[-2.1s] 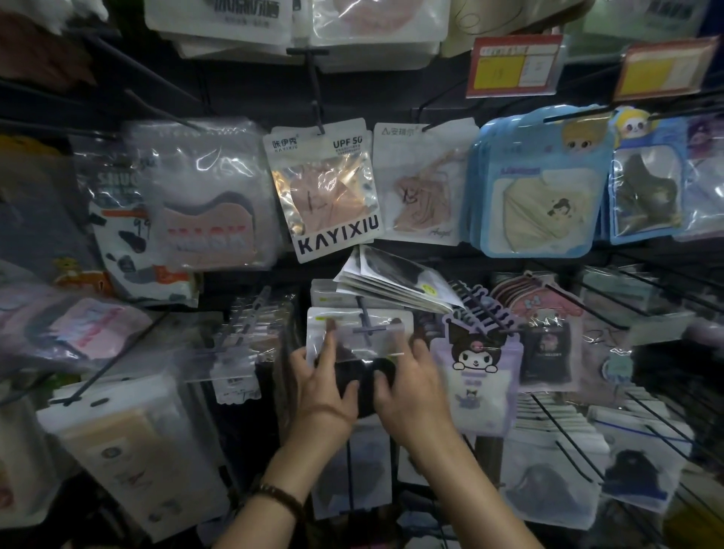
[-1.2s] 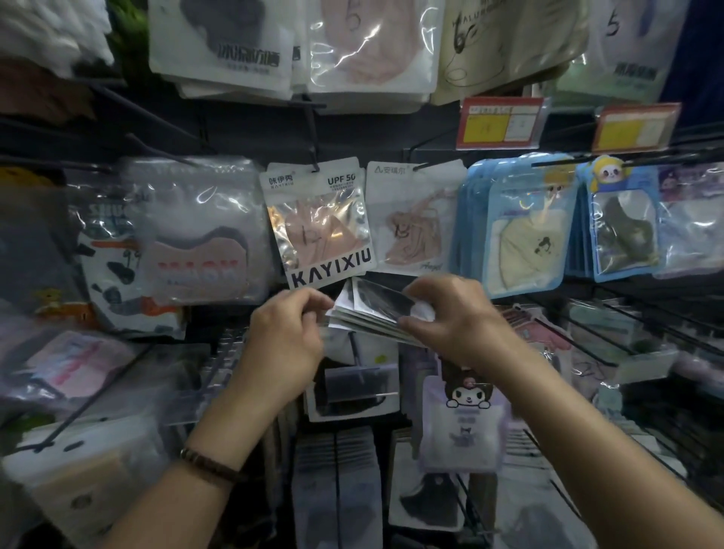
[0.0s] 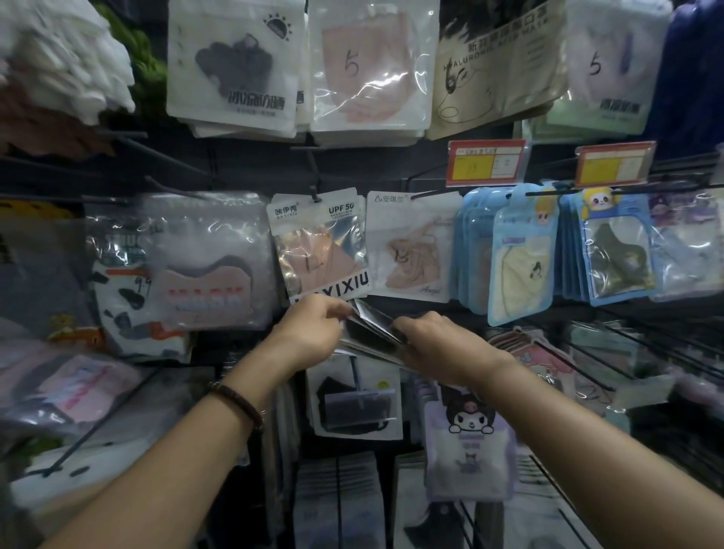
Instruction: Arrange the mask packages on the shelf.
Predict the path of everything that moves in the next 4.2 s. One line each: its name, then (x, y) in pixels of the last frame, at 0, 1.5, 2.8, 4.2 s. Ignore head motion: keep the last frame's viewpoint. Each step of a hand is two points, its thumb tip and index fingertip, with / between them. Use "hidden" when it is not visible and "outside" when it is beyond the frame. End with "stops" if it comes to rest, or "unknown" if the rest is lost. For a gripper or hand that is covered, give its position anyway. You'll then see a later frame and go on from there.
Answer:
bunch of white packs with black masks: (371, 328) (344, 454) (411, 509) outside
left hand: (324, 323)/(351, 305) (308, 493)/(294, 439) (307, 490)/(332, 506) (333, 495)/(332, 512)
right hand: (399, 345)/(402, 343) (397, 458)/(419, 388) (458, 512)/(461, 444) (419, 511)/(437, 449)

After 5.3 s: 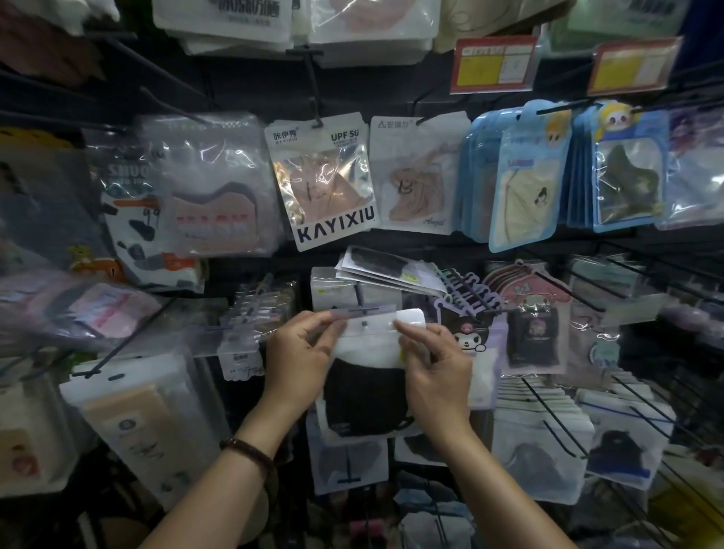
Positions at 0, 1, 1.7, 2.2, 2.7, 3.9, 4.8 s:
bunch of white packs with black masks: (369, 379) (360, 331) (357, 326) (357, 326) hidden hidden hidden
bunch of white packs with black masks: (390, 272) (390, 272) (374, 265) (369, 241) (370, 290) (379, 365) (391, 345)
left hand: (342, 322)/(346, 314) (331, 321)/(342, 285) (328, 273)/(336, 260) (314, 228)/(333, 239) (316, 273)/(330, 282) (289, 344)/(274, 317) (315, 348)/(333, 342)
right hand: (405, 339)/(399, 321) (391, 344)/(382, 331) (414, 300)/(409, 271) (446, 272)/(411, 240) (445, 290)/(417, 240) (421, 387)/(419, 350) (450, 367)/(478, 311)

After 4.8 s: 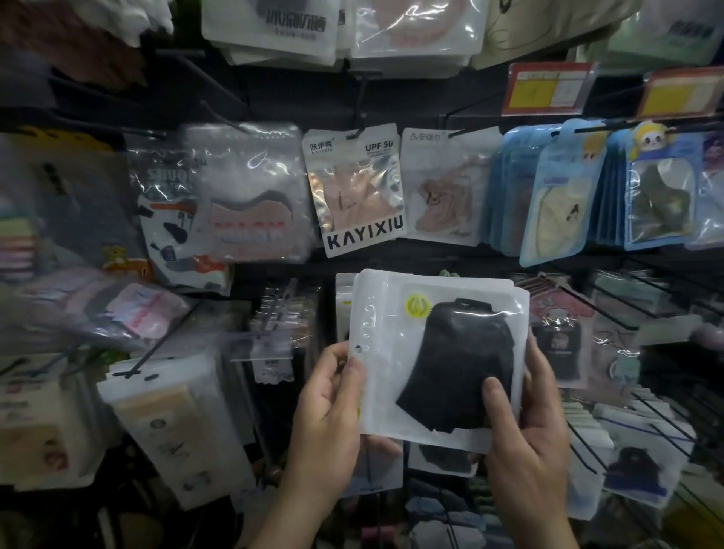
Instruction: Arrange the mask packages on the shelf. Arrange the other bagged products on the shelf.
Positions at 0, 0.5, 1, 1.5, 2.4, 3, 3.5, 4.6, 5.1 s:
bunch of white packs with black masks: (439, 360) (440, 360) (414, 432) (399, 424) (393, 392) (382, 334) (377, 344) stops
bunch of clear bags with pink masks: (122, 308) (122, 308) (122, 308) (122, 308) (122, 308) (122, 308) (122, 308) (89, 307) (74, 306)
left hand: (357, 359)/(376, 353) (356, 350)/(370, 355) (382, 362)/(377, 375) (378, 359)/(379, 357) (367, 345)/(374, 328) (373, 348)/(372, 300) (370, 394)/(370, 386) (55, 339)/(82, 286) (73, 279)/(91, 275)
right hand: (492, 383)/(522, 328) (485, 390)/(528, 333) (468, 382)/(493, 337) (431, 378)/(436, 354) (422, 347)/(425, 324) (388, 346)/(414, 294) (372, 389)/(354, 373) (96, 349)/(131, 301) (86, 310)/(105, 306)

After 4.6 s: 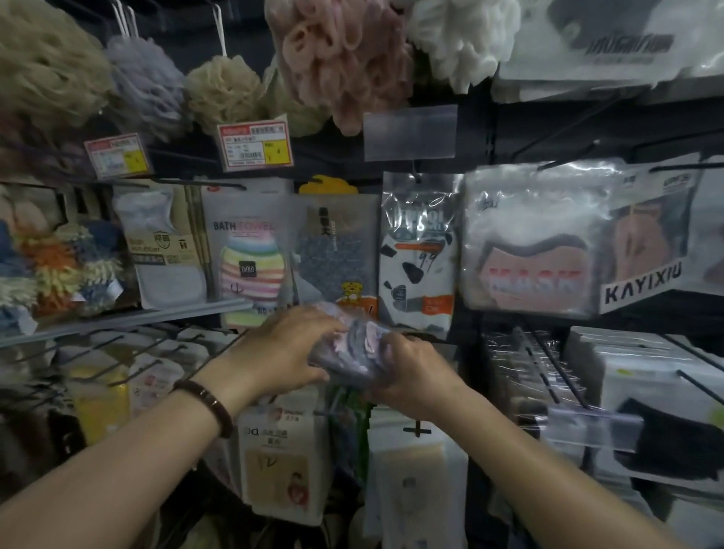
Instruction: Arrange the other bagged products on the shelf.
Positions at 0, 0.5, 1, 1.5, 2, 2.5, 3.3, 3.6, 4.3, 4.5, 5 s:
bunch of clear bags with pink masks: (348, 345) (341, 343) (323, 318) (309, 327) (398, 357) (445, 302) (601, 284) (602, 286) (607, 295) (611, 301) (616, 314)
left hand: (336, 378)/(350, 325) (352, 319)/(361, 315) (283, 255)/(294, 265) (272, 323)/(253, 295) (353, 388)/(348, 362) (419, 339)/(415, 323) (495, 287)/(503, 291) (482, 277)/(505, 279) (478, 266)/(502, 280) (478, 255)/(500, 260) (552, 194)/(563, 202)
right hand: (366, 393)/(382, 342) (365, 352)/(368, 347) (377, 334)/(353, 288) (386, 358)/(350, 312) (438, 410)/(439, 386) (481, 345)/(488, 324) (692, 303)/(677, 262) (689, 310)/outside (689, 332)/outside (673, 327)/outside (636, 186)/(684, 73)

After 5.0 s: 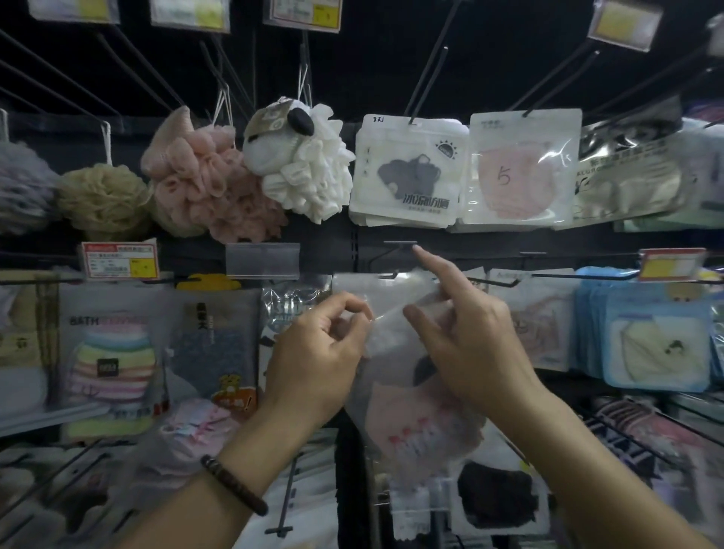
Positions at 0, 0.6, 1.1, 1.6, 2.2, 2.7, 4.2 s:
bunch of clear bags with pink masks: (413, 396) (411, 391) (407, 357) (410, 352) (389, 338) (375, 338) (377, 314)
bunch of clear bags with pink masks: (192, 430) (192, 430) (192, 430) (192, 430) (192, 430) hidden (216, 450)
left hand: (365, 309)/(371, 316) (384, 290)/(389, 295) (383, 261)/(386, 258) (387, 262)/(393, 258) (376, 312)/(373, 265) (354, 351)/(356, 305) (189, 422)/(231, 412)
right hand: (411, 307)/(423, 242) (426, 298)/(433, 279) (429, 274)/(426, 255) (432, 272)/(427, 256) (397, 316)/(405, 269) (393, 333)/(400, 286) (250, 477)/(269, 437)

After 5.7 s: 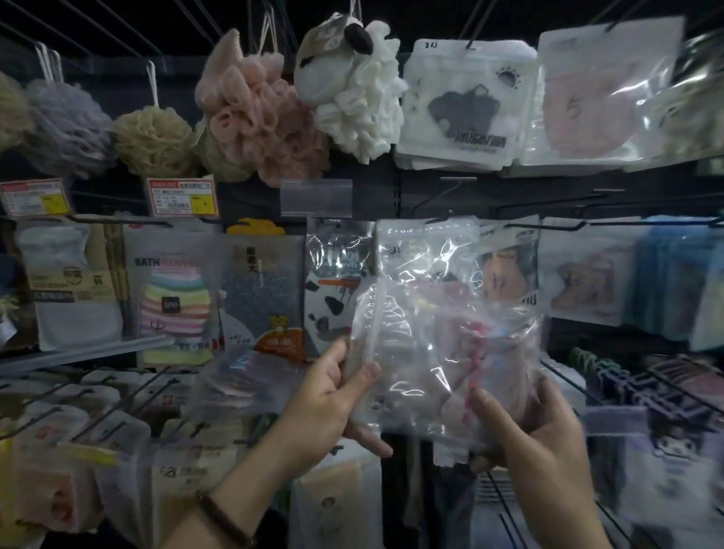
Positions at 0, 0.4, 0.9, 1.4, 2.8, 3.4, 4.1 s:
bunch of clear bags with pink masks: (447, 362) (487, 364) (478, 360) (460, 341) (430, 283) stops
left hand: (376, 363)/(380, 340) (390, 337)/(402, 347) (386, 331)/(396, 336) (395, 278)/(403, 294) (419, 265)/(415, 219) (291, 346)/(298, 333) (251, 393)/(267, 369)
right hand: (474, 399)/(489, 372) (506, 408)/(538, 356) (496, 405)/(542, 347) (509, 317)/(594, 253) (436, 274)/(445, 218) (368, 354)/(365, 353) (297, 394)/(302, 383)

